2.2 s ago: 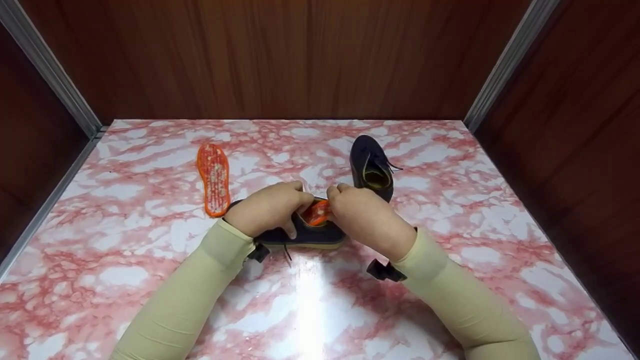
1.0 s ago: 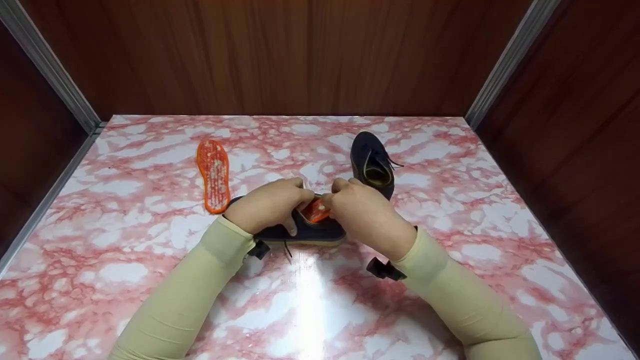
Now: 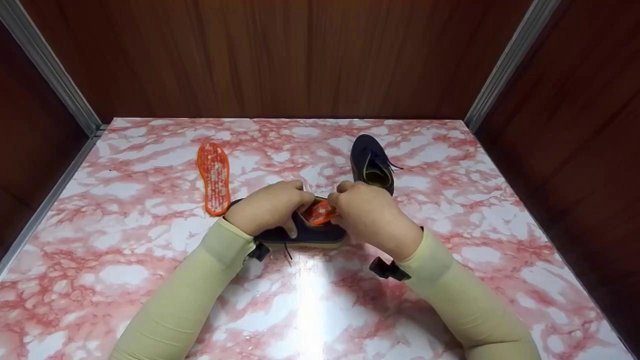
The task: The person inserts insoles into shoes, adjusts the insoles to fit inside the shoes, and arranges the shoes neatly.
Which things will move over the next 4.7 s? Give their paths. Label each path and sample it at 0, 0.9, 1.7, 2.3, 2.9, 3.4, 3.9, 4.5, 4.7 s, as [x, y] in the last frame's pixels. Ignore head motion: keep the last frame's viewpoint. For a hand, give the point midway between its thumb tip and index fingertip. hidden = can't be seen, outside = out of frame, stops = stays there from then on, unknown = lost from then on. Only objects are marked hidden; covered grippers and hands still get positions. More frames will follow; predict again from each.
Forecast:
right hand: [338, 212] [337, 202] [327, 212] [334, 206] [329, 205] [325, 206] [334, 215] [335, 211] [333, 210]

